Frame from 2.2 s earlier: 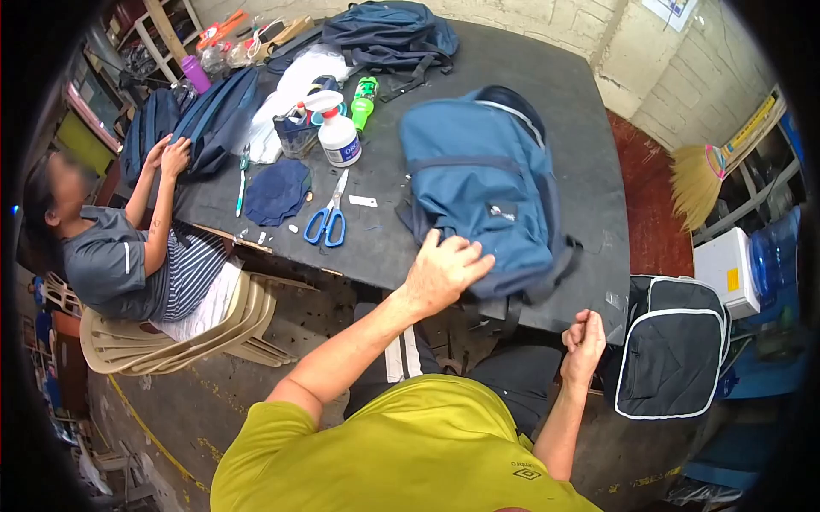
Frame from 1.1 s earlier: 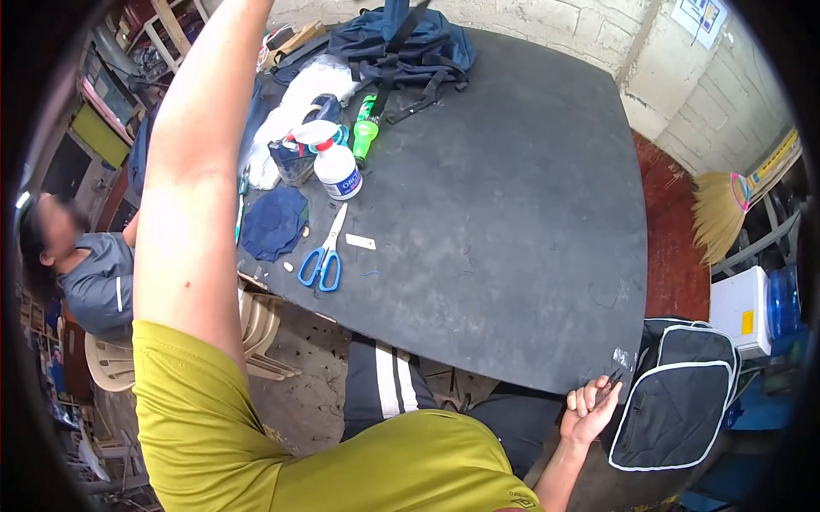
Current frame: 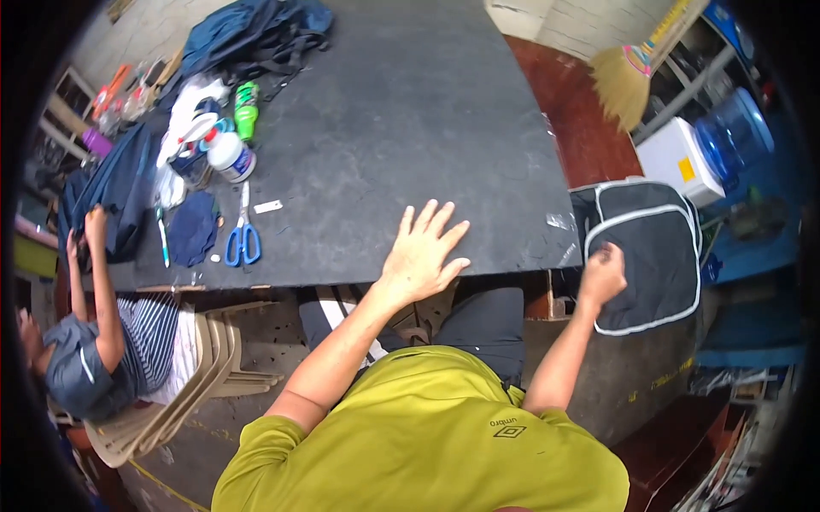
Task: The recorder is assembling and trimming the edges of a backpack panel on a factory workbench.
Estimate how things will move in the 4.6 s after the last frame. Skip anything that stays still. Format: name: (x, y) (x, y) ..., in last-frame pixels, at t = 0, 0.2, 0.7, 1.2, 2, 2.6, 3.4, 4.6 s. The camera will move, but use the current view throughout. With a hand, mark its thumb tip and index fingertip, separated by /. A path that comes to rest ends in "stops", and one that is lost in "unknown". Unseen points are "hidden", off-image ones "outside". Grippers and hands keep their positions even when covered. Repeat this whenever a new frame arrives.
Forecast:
black inside-out backpack with white piping: (644, 269) (643, 266) (658, 269) (614, 86) (414, 155) (394, 152) stops
small black thread snips: hidden hidden hidden hidden (517, 222) (477, 229) (441, 237) (500, 221)
left hand: (462, 260)/(462, 220) (462, 261)/(461, 221) (463, 258)/(462, 218) (401, 241)/(378, 208) (398, 260)/(404, 249) (355, 258)/(360, 241) (397, 241)/(392, 238) (333, 186)/(303, 159)
right hand: (598, 243)/(609, 243) (604, 233)/(633, 233) (675, 253)/(685, 254) (558, 224)/(557, 186) (500, 206)/(506, 227) (453, 219)/(451, 234) (437, 239)/(442, 220) (471, 214)/(487, 219)

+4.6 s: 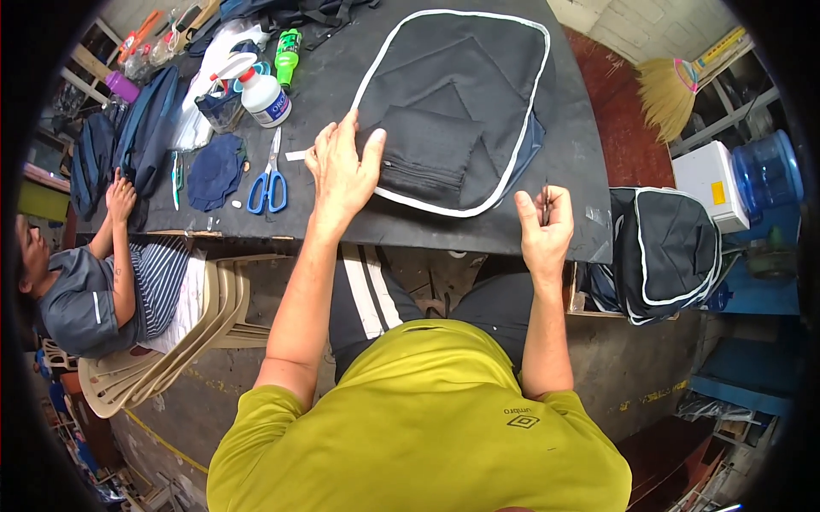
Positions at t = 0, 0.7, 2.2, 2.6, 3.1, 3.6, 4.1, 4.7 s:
small black thread snips: (546, 205) (538, 191) (419, 184) (425, 179) (420, 203) (413, 221) (411, 211) (411, 211)
left hand: (378, 140)/(349, 108) (374, 249)/(381, 233) (368, 181)/(367, 181) (375, 201)/(372, 173) (376, 200)/(378, 192) (379, 200)/(382, 191) (374, 198)/(379, 192) (376, 203)/(386, 190)
right hand: (519, 193)/(533, 200) (527, 186)/(517, 199) (405, 202)/(414, 181) (407, 178)/(415, 169) (412, 198)/(415, 193) (409, 220)/(413, 214) (410, 211)/(415, 208) (410, 211)/(415, 208)

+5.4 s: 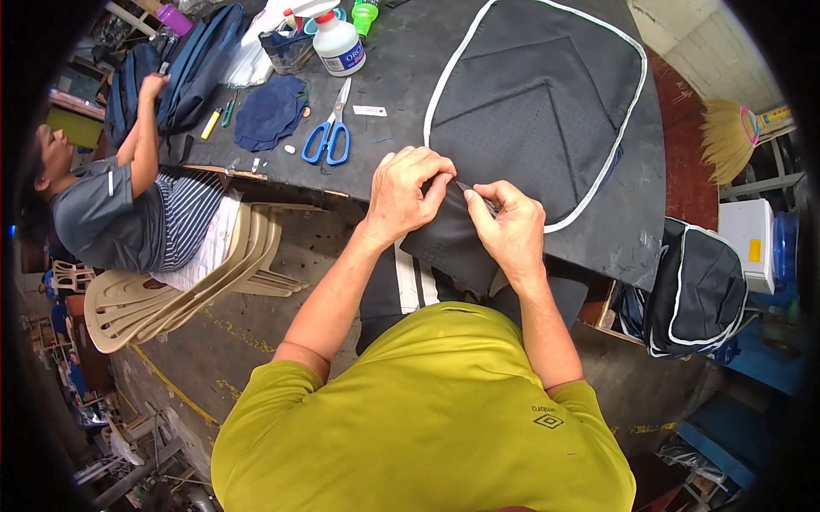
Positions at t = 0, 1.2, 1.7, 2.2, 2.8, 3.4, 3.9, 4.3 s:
black inside-out backpack with white piping: (534, 113) (534, 106) (535, 108) (535, 106) (592, 149) (540, 74) (548, 65) (509, 85)
small black thread snips: (477, 196) (562, 179) (602, 232) (576, 221) (582, 195) (588, 168) (697, 173) (602, 186)
left hand: (445, 175)/(446, 174) (416, 167)/(413, 180) (526, 291)/(552, 266) outside (510, 89)/(518, 83) (449, 27)/(436, 33) (406, 108)/(423, 110) (411, 154)/(402, 139)
right hand: (472, 192)/(478, 189) (566, 184)/(555, 167) (575, 211)/(584, 231) (548, 213)/(566, 222) (695, 193)/(695, 192) (568, 146)/(583, 179) (643, 113)/(669, 148) (578, 160)/(600, 180)

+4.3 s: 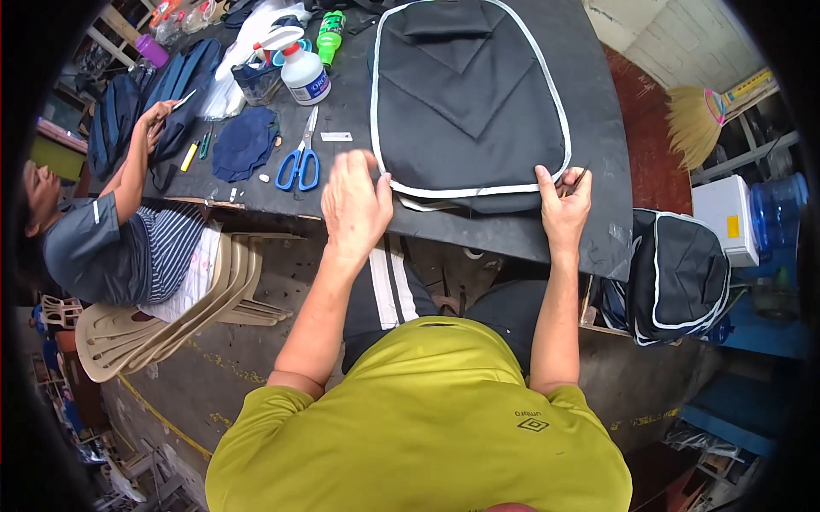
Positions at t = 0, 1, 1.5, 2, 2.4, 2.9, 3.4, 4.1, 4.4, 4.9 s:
small black thread snips: (566, 187) (525, 199) (522, 190) (520, 178) (522, 183) (516, 179) (516, 178) (517, 183) (524, 179) (553, 196)
left hand: (379, 174)/(369, 160) (478, 193)/(479, 182) (480, 180)/(477, 176) (479, 172)/(474, 170) (480, 172)/(474, 170) (479, 171)/(475, 170) (481, 174)/(476, 173) (484, 178)/(478, 179) (477, 170)/(474, 177) (442, 208)/(447, 196)
right hand: (540, 165)/(563, 182) (503, 190)/(500, 198) (502, 184)/(504, 184) (513, 181)/(524, 170) (509, 184)/(522, 176) (503, 181)/(517, 174) (502, 185)/(516, 178) (502, 186)/(511, 185) (509, 182)/(514, 181) (532, 189)/(535, 194)

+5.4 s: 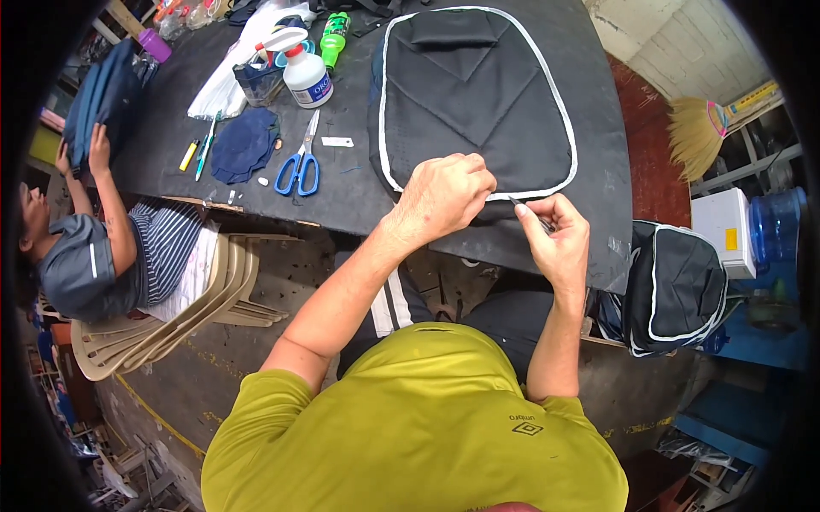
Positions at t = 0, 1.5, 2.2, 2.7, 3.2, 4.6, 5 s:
black inside-out backpack with white piping: (474, 105) (477, 105) (476, 103) (469, 84) (485, 101) (487, 83) (490, 86)
small black thread snips: (533, 215) (546, 204) (593, 185) (498, 188) (559, 230) (545, 168) (545, 169)
left hand: (482, 191)/(489, 182) (394, 186)/(398, 212) (402, 176)/(408, 190) (433, 152)/(436, 168) (525, 196)/(527, 214) (524, 142)/(526, 145) (526, 146)/(527, 147)
right hand: (520, 208)/(529, 209) (513, 190)/(529, 210) (568, 165)/(580, 180) (491, 188)/(490, 196) (557, 231)/(551, 237) (531, 162)/(553, 157) (532, 165)/(552, 160)

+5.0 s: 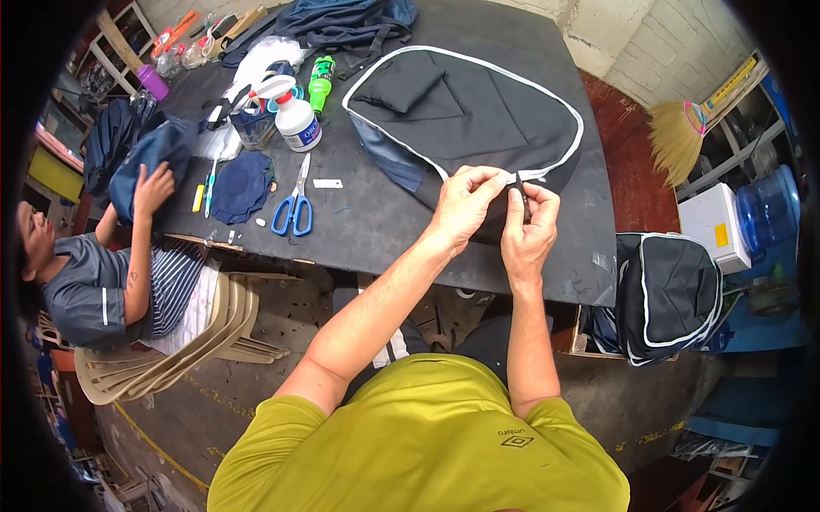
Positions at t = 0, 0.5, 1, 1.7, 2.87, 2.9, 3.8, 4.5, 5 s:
black inside-out backpack with white piping: (464, 122) (455, 126) (454, 125) (478, 154) (474, 152) (475, 153) (476, 154) (480, 149) (486, 150)
small black thread snips: (521, 196) (511, 158) (565, 174) (470, 186) (495, 216) (493, 221) (459, 215) (478, 225) (467, 219)
left hand: (501, 175)/(503, 177) (442, 169)/(446, 168) (476, 173)/(481, 167) (402, 189)/(399, 172) (429, 220)/(426, 214) (430, 221)/(427, 216) (432, 225)/(429, 220) (427, 220)/(427, 219) (442, 203)/(440, 209)
right hand: (509, 193)/(528, 186) (499, 166)/(503, 155) (546, 177)/(553, 175) (446, 187)/(450, 191) (483, 212)/(490, 185) (481, 216)/(487, 188) (466, 222)/(460, 204) (461, 224)/(473, 196) (467, 220)/(460, 206)

